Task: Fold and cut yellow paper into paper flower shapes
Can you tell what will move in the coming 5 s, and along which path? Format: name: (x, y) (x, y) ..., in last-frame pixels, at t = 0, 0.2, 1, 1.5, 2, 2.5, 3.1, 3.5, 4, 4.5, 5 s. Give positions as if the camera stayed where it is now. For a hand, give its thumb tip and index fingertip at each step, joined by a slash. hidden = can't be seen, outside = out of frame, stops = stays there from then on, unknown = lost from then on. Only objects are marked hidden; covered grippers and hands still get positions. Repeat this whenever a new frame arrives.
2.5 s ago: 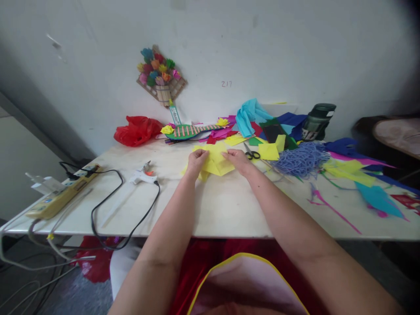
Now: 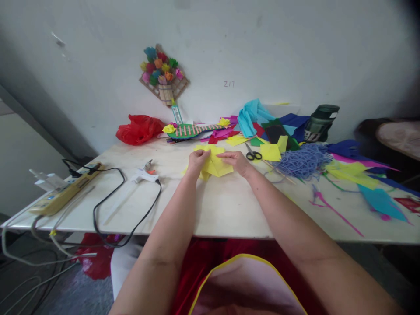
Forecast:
folded yellow paper sheet: (217, 163) (217, 163) (217, 164) (218, 164) (219, 164) (220, 164) (221, 167) (219, 162) (216, 157) stops
left hand: (212, 150)/(207, 157) (211, 150)/(207, 157) (213, 152)/(209, 157) (216, 154)/(210, 159) (216, 152)/(213, 155) (215, 152)/(212, 156) (219, 154)/(214, 159) (213, 149)/(210, 154) (208, 148)/(206, 152) (205, 148)/(202, 150) (210, 151)/(208, 154)
right hand: (222, 160)/(216, 156) (222, 159)/(216, 156) (222, 156)/(218, 153) (220, 156)/(221, 160) (220, 157)/(223, 161) (221, 157)/(222, 160) (220, 156)/(223, 162) (222, 154)/(223, 158) (228, 146)/(222, 154) (222, 155)/(223, 157) (224, 156)/(227, 157)

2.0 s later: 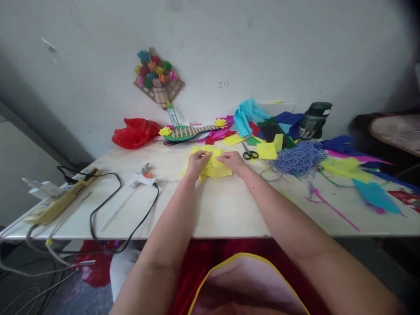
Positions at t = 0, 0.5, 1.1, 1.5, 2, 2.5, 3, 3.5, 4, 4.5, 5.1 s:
folded yellow paper sheet: (216, 164) (217, 165) (218, 168) (216, 162) (213, 158) (212, 153) (214, 156) (214, 160) stops
left hand: (212, 153)/(210, 156) (211, 153)/(209, 157) (215, 155)/(211, 160) (209, 150)/(206, 155) (204, 149)/(202, 154) (201, 149)/(199, 151) (206, 152)/(204, 155) (208, 154)/(206, 157) stops
right hand: (217, 158)/(219, 162) (218, 157)/(219, 161) (216, 157)/(220, 162) (219, 155)/(220, 158) (224, 147)/(218, 155) (218, 156)/(219, 158) (220, 156)/(223, 157) (221, 157)/(223, 157) (222, 158)/(222, 157) (222, 157)/(221, 156) (222, 156)/(220, 153)

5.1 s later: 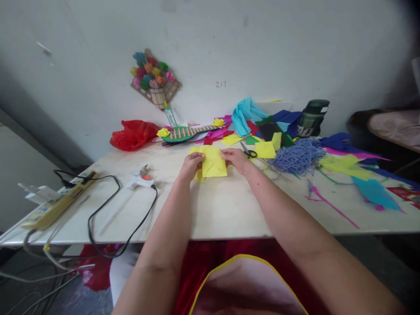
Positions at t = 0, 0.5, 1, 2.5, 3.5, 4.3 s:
left hand: (207, 158)/(205, 157) (206, 157)/(204, 157) (205, 157)/(204, 154) (208, 158)/(208, 149) (209, 156)/(207, 159) (213, 158)/(210, 160)

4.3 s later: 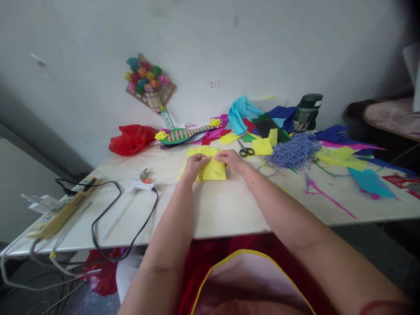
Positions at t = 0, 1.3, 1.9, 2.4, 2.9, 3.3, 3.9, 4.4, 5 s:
folded yellow paper sheet: (214, 168) (214, 168) (211, 164) (210, 163) (211, 159) stops
left hand: (211, 158)/(208, 160) (212, 157)/(209, 161) (208, 155)/(204, 162) (205, 153)/(202, 157) (209, 159)/(209, 154) stops
right hand: (215, 159)/(215, 160) (213, 158)/(216, 160) (215, 155)/(218, 159) (214, 155)/(217, 159) (217, 151)/(219, 155) (216, 153)/(219, 155) (212, 159)/(214, 150) stops

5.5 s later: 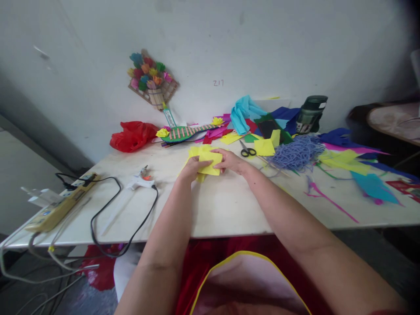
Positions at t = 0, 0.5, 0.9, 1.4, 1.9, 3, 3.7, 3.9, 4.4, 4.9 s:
left hand: (213, 162)/(213, 159) (208, 156)/(206, 152) (209, 156)/(208, 152) (211, 156)/(210, 152) (208, 156)/(209, 158) (208, 160)/(211, 157) (205, 159)/(209, 154) (205, 158)/(209, 155) (204, 160)/(209, 155) (201, 152)/(206, 154)
right hand: (214, 168)/(210, 152) (212, 160)/(214, 159) (214, 161)/(216, 155) (212, 159)/(215, 157) (214, 161)/(217, 158) (218, 158)/(215, 157) (218, 158)/(214, 154) (220, 156)/(214, 154) (216, 158)/(216, 156) (216, 157)/(215, 154)

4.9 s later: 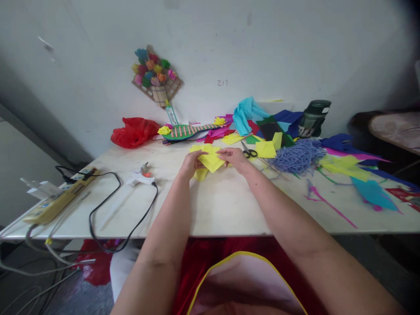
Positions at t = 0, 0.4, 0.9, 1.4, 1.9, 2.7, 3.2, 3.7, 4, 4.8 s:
left hand: (203, 151)/(208, 154) (207, 154)/(206, 158) (211, 159)/(209, 161) (212, 158)/(209, 160) (214, 161)/(212, 164) (209, 152)/(210, 156) (213, 161)/(215, 151) (210, 157)/(213, 151) stops

